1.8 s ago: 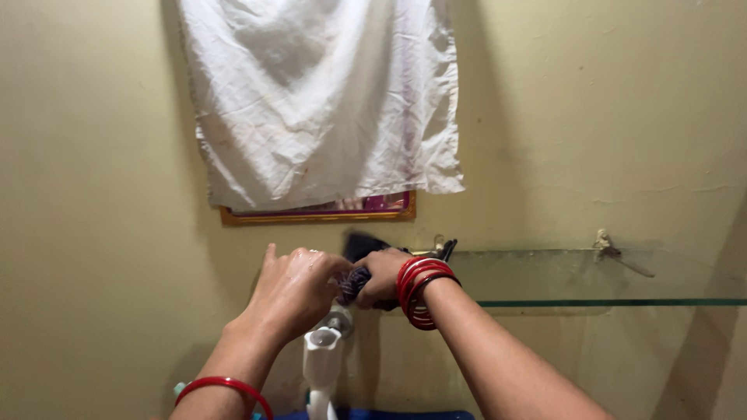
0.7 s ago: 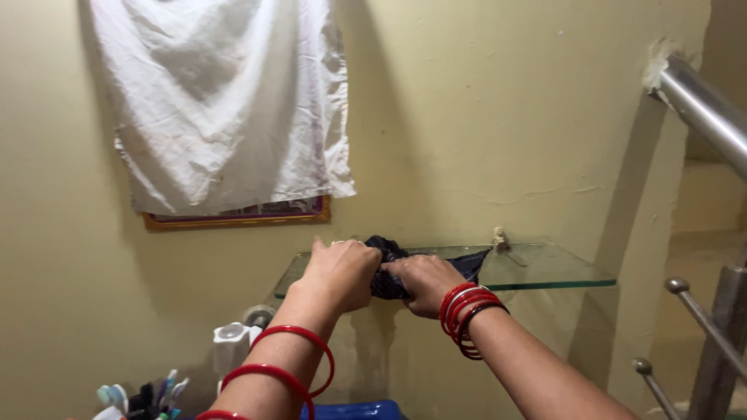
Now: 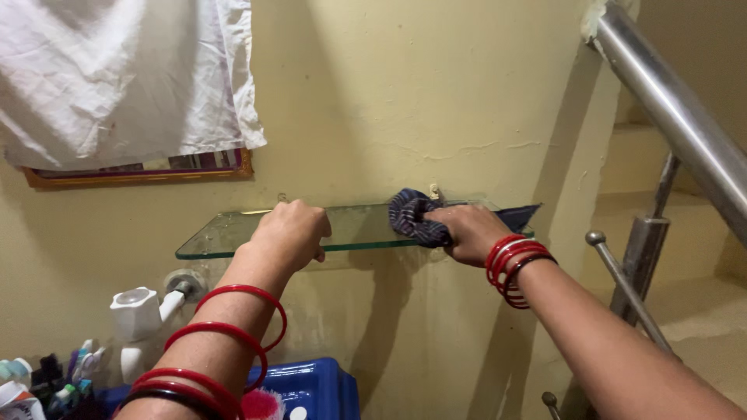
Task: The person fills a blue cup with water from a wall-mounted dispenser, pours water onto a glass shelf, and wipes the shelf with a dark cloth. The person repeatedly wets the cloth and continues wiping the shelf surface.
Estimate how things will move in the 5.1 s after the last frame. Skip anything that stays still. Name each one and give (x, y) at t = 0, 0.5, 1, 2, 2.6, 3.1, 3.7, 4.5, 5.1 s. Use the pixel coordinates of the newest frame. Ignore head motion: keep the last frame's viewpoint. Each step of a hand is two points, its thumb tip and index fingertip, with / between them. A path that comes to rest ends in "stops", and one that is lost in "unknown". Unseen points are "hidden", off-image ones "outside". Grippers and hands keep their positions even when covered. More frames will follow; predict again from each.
dark striped cloth: (430, 220) (509, 212) (398, 154) (340, 222) (382, 231) (347, 218) (435, 225) (448, 209) (331, 234)
left hand: (316, 254)/(323, 234) (306, 239)/(319, 221) (280, 226)/(298, 201) (291, 257)/(277, 210) (277, 268)/(284, 236) (275, 250)/(286, 227) (301, 263)/(280, 237) (312, 257)/(279, 232) (227, 273)/(228, 236)
right hand: (450, 238)/(426, 224) (541, 224)/(520, 208) (417, 114)/(405, 137) (328, 232)/(341, 226) (363, 235)/(378, 221) (342, 230)/(342, 225) (432, 224)/(448, 231) (448, 214)/(462, 217) (333, 264)/(323, 223)

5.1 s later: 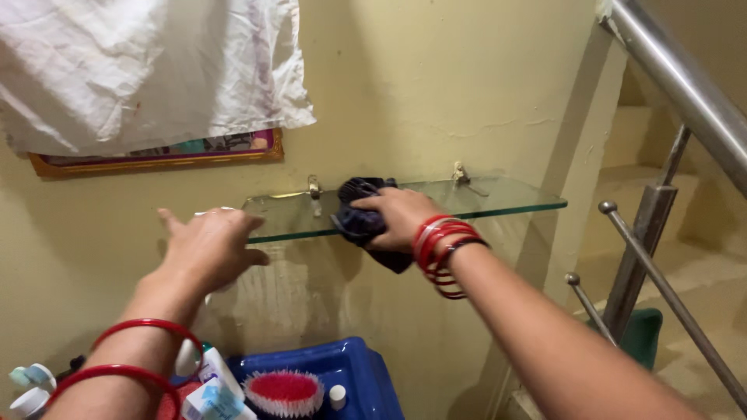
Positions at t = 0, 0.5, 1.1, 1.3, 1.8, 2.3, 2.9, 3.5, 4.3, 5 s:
dark striped cloth: (369, 217) (258, 224) (242, 222) (288, 218) (374, 213) (472, 198) (529, 216) (478, 218) (439, 203) (317, 219)
left hand: (266, 261)/(260, 222) (219, 253)/(222, 239) (202, 218)/(217, 202) (224, 203)/(233, 183) (345, 222)/(349, 213) (410, 255)/(404, 208) (445, 223)/(405, 191) (448, 214)/(409, 197) (450, 207)/(410, 196) (444, 201)/(408, 200)
right hand: (374, 247)/(359, 206) (254, 254)/(252, 222) (250, 261)/(219, 231) (253, 236)/(256, 225) (392, 228)/(360, 203) (500, 214)/(472, 191) (535, 204)/(541, 199) (510, 208)/(486, 191) (444, 189)/(422, 182) (396, 193)/(375, 188)

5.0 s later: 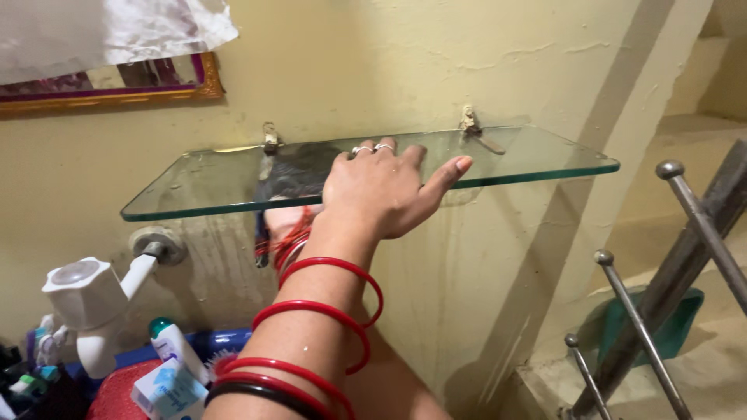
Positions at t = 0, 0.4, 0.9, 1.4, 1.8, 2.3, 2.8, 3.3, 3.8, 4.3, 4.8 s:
dark striped cloth: (294, 180) (285, 193) (324, 187) (256, 190) (225, 185) (252, 260) outside outside outside outside outside
left hand: (463, 163)/(412, 160) (457, 156)/(413, 155) (248, 189)/(242, 161) (216, 209)/(204, 204) (202, 212)/(192, 212) (200, 207)/(194, 156) outside outside outside outside (223, 417)/(260, 410)
right hand: (400, 148)/(372, 141) (386, 159)/(357, 153) (332, 163)/(300, 160) (267, 174)/(235, 174) (278, 174)/(249, 176) (276, 216)/(245, 231) (210, 413)/(200, 414) outside outside outside (253, 380)/(259, 383)

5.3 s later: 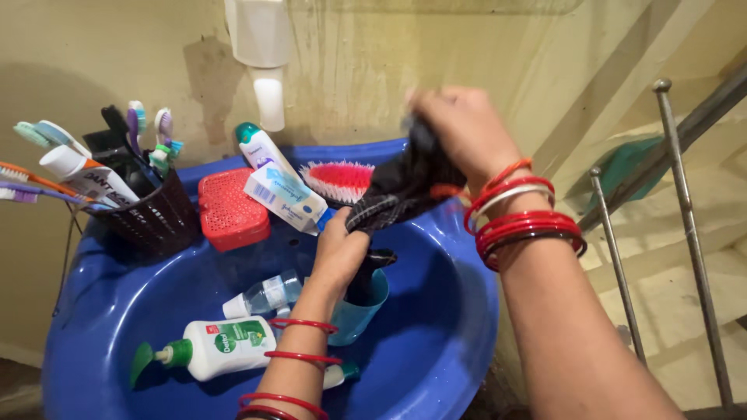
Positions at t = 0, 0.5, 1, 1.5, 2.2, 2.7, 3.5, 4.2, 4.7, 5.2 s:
dark striped cloth: (403, 187) (376, 218) (384, 213) (380, 218) (350, 223) (391, 231) (394, 235) (381, 251) (396, 241) (396, 241)
left hand: (364, 228)/(367, 213) (370, 205)/(382, 195) (364, 233)/(348, 189) (378, 239)/(381, 237) (385, 229)/(374, 225) (406, 255)/(383, 222) (380, 240)/(381, 216) (416, 261)/(396, 253) (392, 246)/(379, 232) (380, 258)/(377, 235)
right hand: (414, 101)/(417, 123) (367, 287)/(359, 268) (402, 198)/(404, 180) (402, 187)/(388, 185) (403, 228)/(388, 189) (402, 249)/(393, 224) (397, 268)/(395, 260) (400, 219)/(403, 212) (399, 245)/(402, 233) (415, 262)/(411, 260)

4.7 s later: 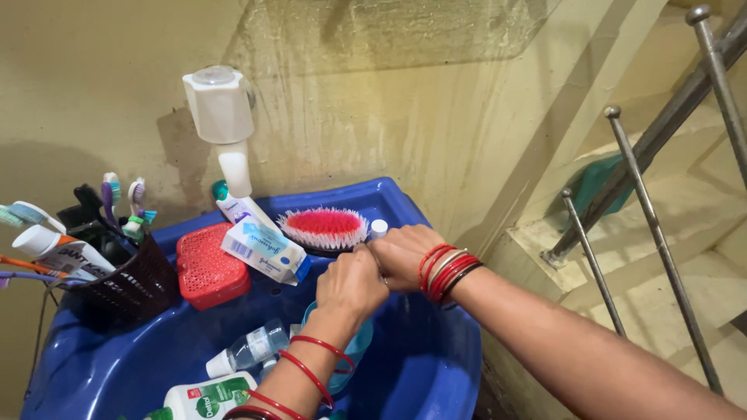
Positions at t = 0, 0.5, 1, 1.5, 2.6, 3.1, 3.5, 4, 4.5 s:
dark striped cloth: (381, 271) (381, 270) (392, 285) (435, 254) (744, 119) outside outside (439, 18) (409, 34)
left hand: (378, 276)/(363, 263) (367, 289)/(362, 266) (376, 281)/(377, 267) (403, 218)/(387, 223) outside unknown
right hand: (384, 275)/(386, 262) (402, 289)/(398, 288) (403, 323)/(401, 304) (451, 246)/(432, 227) (744, 111)/(695, 141) outside outside outside (413, 5)/outside

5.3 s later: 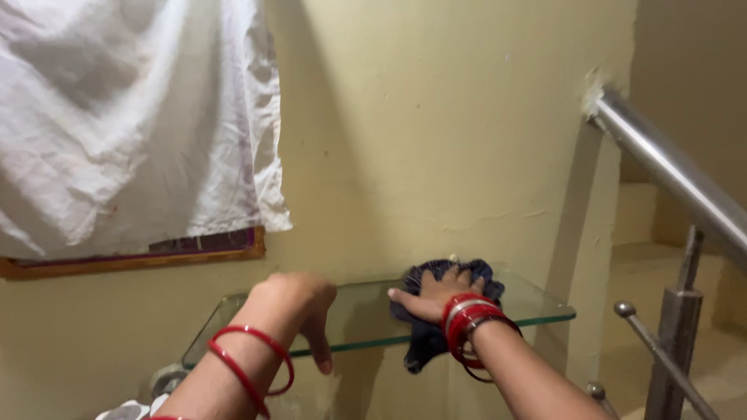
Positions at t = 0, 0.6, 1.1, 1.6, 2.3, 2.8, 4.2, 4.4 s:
dark striped cloth: (446, 301) (360, 316) (444, 294) (521, 296) (422, 302) (518, 293) (491, 306) (473, 299)
left hand: (321, 376)/(305, 326) (324, 355)/(306, 243) (347, 344)/(342, 270) (373, 319)/(366, 288) (350, 322)/(360, 285) (351, 320)/(362, 287) (418, 304)/(370, 284) (421, 255)/(386, 246)
right hand: (393, 293)/(431, 270) (318, 318)/(314, 285) (448, 321)/(410, 281) (522, 320)/(489, 276) (428, 323)/(394, 291) (532, 316)/(497, 272) (474, 332)/(453, 285) (438, 290)/(463, 267)

